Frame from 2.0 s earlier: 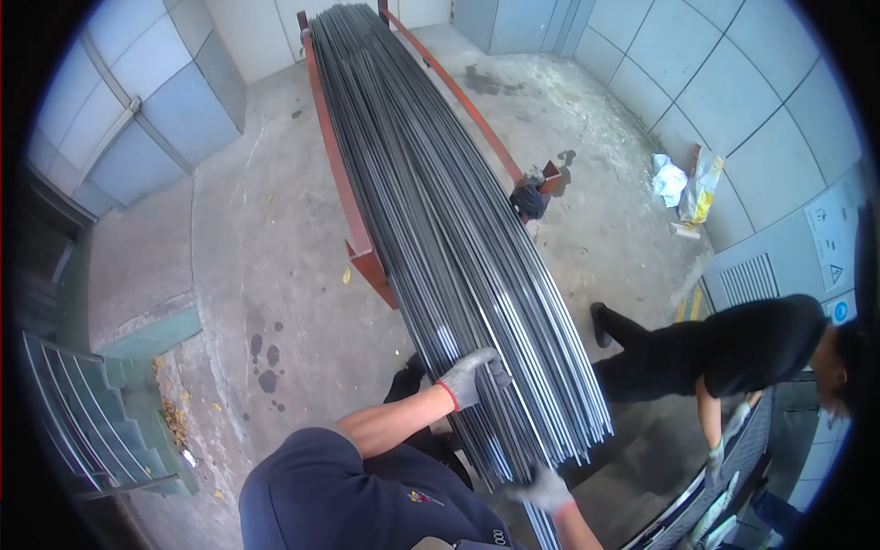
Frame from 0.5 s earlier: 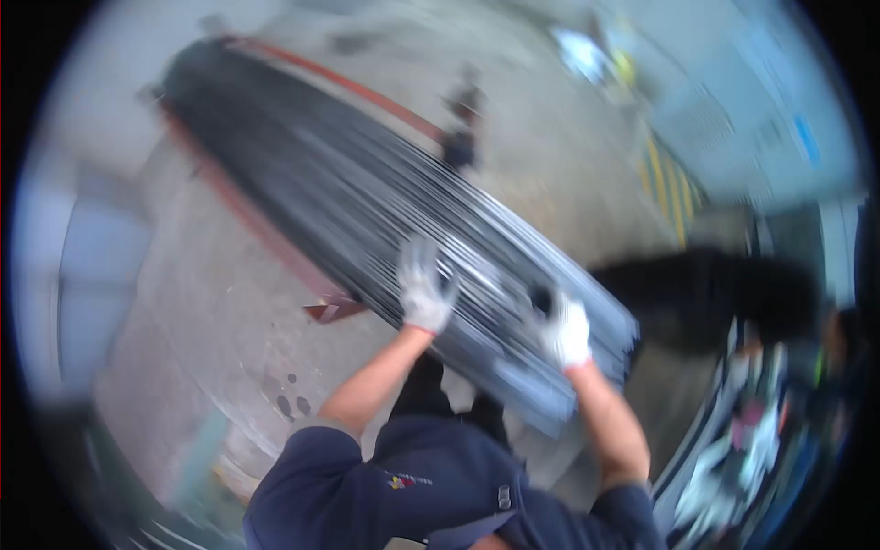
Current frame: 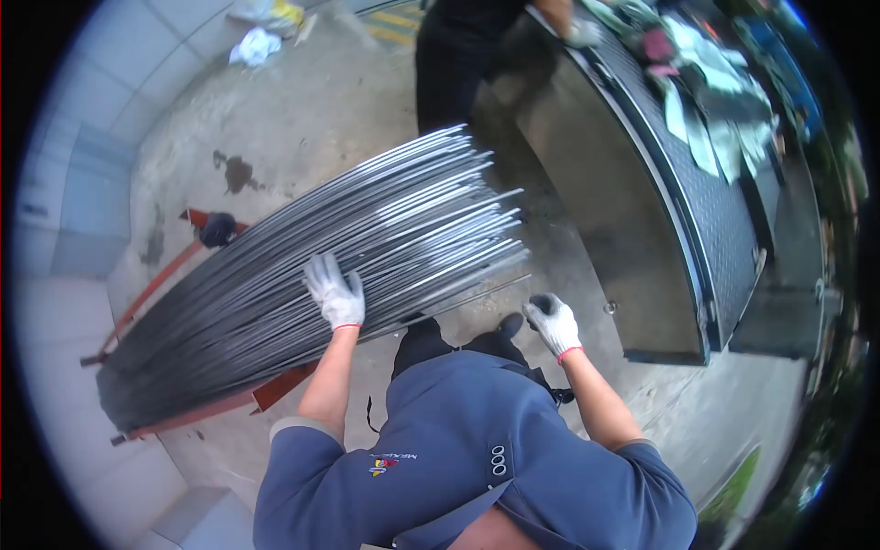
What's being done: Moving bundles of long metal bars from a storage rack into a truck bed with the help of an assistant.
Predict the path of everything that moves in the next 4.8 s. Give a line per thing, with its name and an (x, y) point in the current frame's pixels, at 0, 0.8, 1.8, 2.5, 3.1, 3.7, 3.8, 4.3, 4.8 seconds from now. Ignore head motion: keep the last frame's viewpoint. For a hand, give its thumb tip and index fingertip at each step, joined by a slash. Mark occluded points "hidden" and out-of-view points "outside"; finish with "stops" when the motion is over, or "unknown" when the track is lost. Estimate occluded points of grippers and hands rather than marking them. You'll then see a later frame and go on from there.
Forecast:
bundle of long metal bars: hidden hidden hidden hidden hidden hidden hidden (729, 111) (742, 133)
left hand: (351, 274)/(328, 255) (502, 227)/(521, 202) (496, 221)/(480, 213) (561, 204)/(546, 197) (668, 170)/(657, 165) (669, 143)/(669, 135) stops
right hand: (526, 306)/(534, 301) (584, 402)/(580, 404) (564, 397)/(560, 398) (645, 327)/(640, 326) (699, 275)/(688, 269) (721, 176)/(706, 170) (719, 153)/(705, 148) (694, 100)/(689, 99) (718, 136)/(708, 129)

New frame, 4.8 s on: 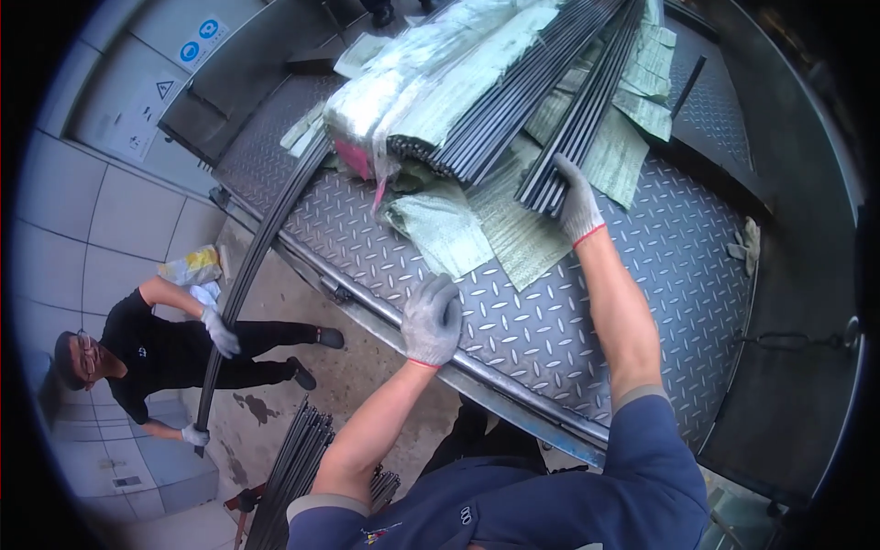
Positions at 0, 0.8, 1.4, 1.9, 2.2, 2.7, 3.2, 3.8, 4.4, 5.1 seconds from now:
bundle of long metal bars: (591, 104) (622, 110) (568, 247) (527, 296) (507, 324) (388, 486) (393, 484) (386, 481) (350, 507) (354, 493)
left hand: (452, 301)/(454, 291) (452, 300)/(454, 291) (513, 356)/(485, 307) (452, 412)/(435, 380) (452, 421)/(436, 390) (377, 513)/(369, 497) (373, 524)/(367, 510) (369, 516)/(368, 504) (335, 539)/(314, 531) (332, 507)/(332, 502)
right hand: (556, 159)/(536, 162) (557, 205)/(552, 221) (404, 434)/(400, 438) (377, 471)/(378, 462) (396, 457)/(401, 454) (449, 509)/(431, 495) (469, 392)/(430, 388) (486, 365)/(465, 352) (428, 437)/(409, 420) (409, 444)/(375, 432)

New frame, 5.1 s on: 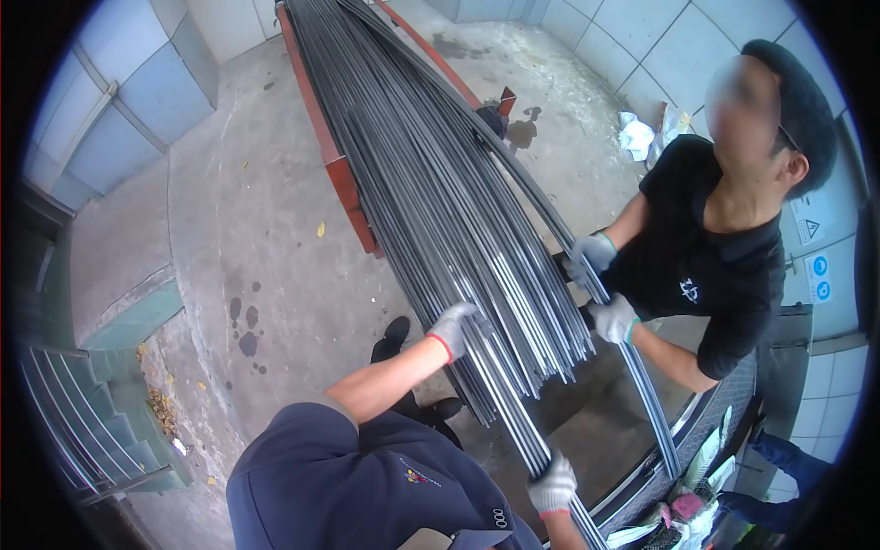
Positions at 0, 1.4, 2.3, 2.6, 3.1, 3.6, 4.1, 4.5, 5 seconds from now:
bundle of long metal bars: (484, 357) (458, 287) (428, 253) (406, 218) hidden hidden hidden hidden hidden
left hand: (472, 305)/(478, 311) (482, 312)/(490, 319) (429, 225)/(438, 234) (413, 202)/(389, 202) (467, 279)/(473, 250) (494, 406)/(497, 403) (576, 537)/(581, 535) (596, 536)/(602, 538) (593, 531)/(597, 535)
right hand: (531, 473)/(556, 448) (503, 428)/(517, 405) (494, 428)/(508, 409) (477, 382)/(500, 360) (514, 322)/(531, 323) (478, 533)/(476, 529) outside outside outside/(643, 543)

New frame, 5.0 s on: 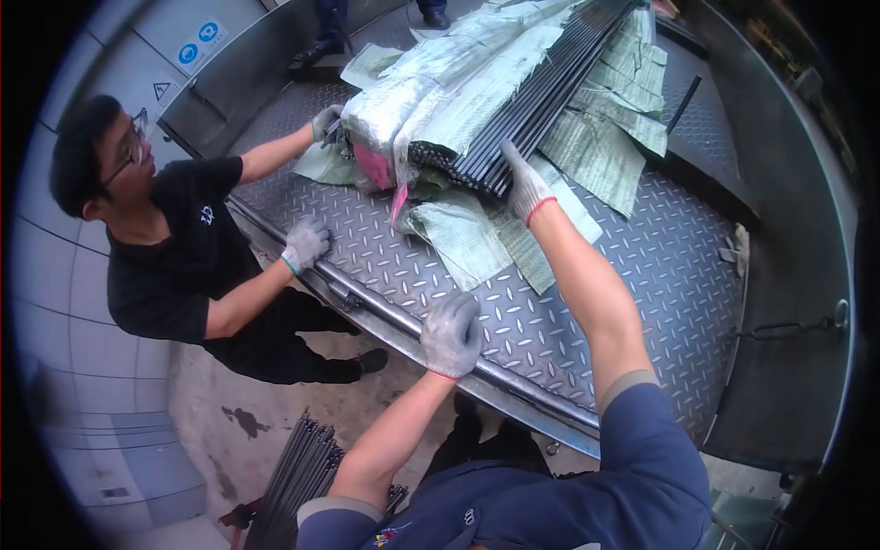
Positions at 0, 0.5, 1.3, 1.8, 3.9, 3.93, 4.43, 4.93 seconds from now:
bundle of long metal bars: (561, 91) (558, 108) (609, 113) (595, 218) (351, 501) (351, 502) (341, 513) (342, 508)
left hand: (469, 320)/(473, 309) (459, 320)/(464, 308) (463, 318)/(469, 309) (504, 299)/(496, 280) (342, 524)/(334, 517) (339, 524)/(331, 519) (339, 526)/(342, 520) (319, 521)/(320, 519)
right hand: (502, 145)/(488, 151) (512, 162)/(501, 163) (559, 172)/(558, 184) (481, 360)/(472, 373) (436, 426)/(422, 412) (433, 429)/(420, 414) (382, 499)/(367, 478) (414, 436)/(384, 427)

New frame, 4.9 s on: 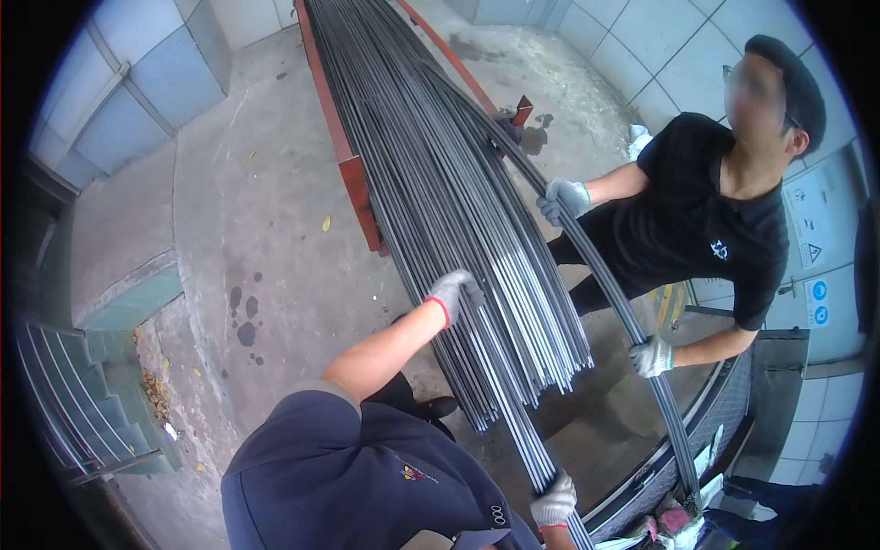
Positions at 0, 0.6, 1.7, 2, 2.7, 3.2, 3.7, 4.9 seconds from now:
bundle of long metal bars: (481, 337) (470, 302) (456, 288) (439, 240) (406, 182) hidden hidden hidden
left hand: (470, 277)/(472, 282) (496, 323)/(503, 326) (457, 267)/(460, 271) (440, 223)/(443, 227) (416, 254)/(420, 256) (446, 287)/(450, 286) (473, 424)/(479, 422) (598, 528)/(604, 529)
right hand: (536, 488)/(559, 471) (499, 410)/(517, 398) (509, 473)/(524, 453) (509, 464)/(526, 448) (451, 305)/(468, 293) (490, 315)/(502, 314) (456, 499)/(458, 500) outside

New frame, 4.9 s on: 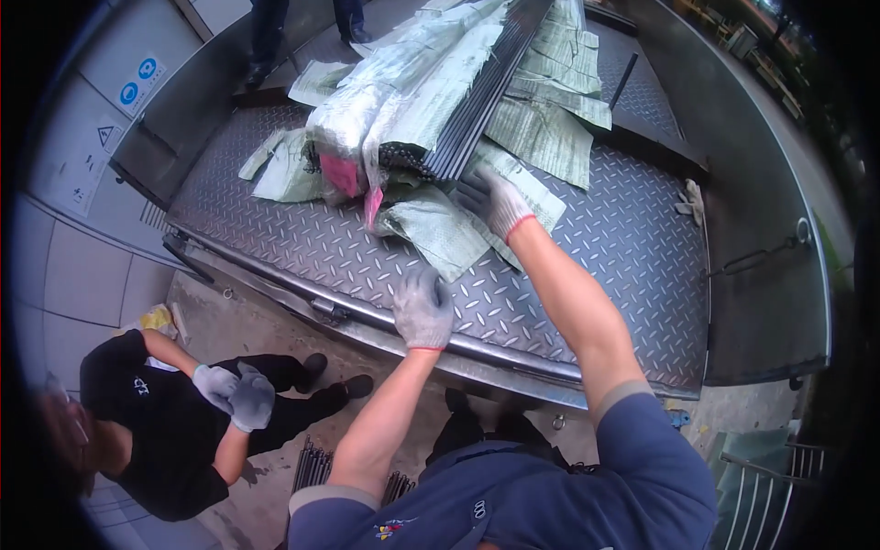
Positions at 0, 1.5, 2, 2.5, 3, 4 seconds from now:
bundle of long metal bars: hidden (553, 87) (551, 76) (570, 104) (556, 228) (410, 506)
left hand: (439, 288)/(435, 275) (434, 287)/(436, 278) (432, 287)/(434, 279) (438, 284)/(436, 276) (523, 339)/(491, 311) (403, 548)/(386, 532)
right hand: (479, 162)/(469, 169) (514, 144)/(498, 146) (500, 139)/(500, 147) (520, 203)/(527, 218) (426, 443)/(420, 442) (453, 434)/(420, 432)

